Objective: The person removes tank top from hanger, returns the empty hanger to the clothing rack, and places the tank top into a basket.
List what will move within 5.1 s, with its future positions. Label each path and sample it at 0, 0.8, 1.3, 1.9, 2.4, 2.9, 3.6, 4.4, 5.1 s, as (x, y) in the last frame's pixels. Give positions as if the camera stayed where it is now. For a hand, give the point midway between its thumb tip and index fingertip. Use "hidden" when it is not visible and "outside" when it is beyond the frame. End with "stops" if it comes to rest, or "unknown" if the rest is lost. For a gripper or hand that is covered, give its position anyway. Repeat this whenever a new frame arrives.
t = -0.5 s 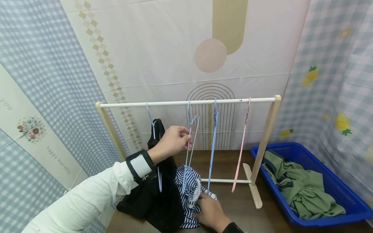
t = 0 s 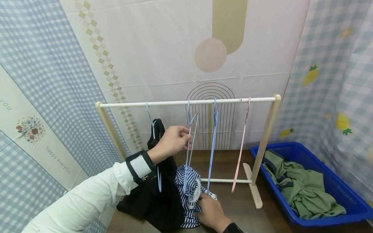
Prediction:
navy and white striped tank top: (189, 194) (190, 193) (190, 189) (190, 190) (190, 190) (192, 192) (206, 195) (252, 202) (284, 186)
left hand: (192, 134) (182, 151) (193, 207) (191, 213) (193, 215) (192, 212) (189, 212) stops
right hand: (196, 211) (197, 212) (200, 209) (200, 207) (200, 207) (204, 204) (223, 201) (277, 202) (314, 179)

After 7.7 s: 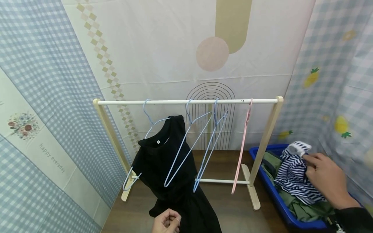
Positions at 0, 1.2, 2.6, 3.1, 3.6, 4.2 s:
navy and white striped tank top: (296, 173) hidden hidden hidden (294, 175) (298, 182)
left hand: (181, 218) (180, 221) (174, 222) (167, 214) (168, 210) (175, 212)

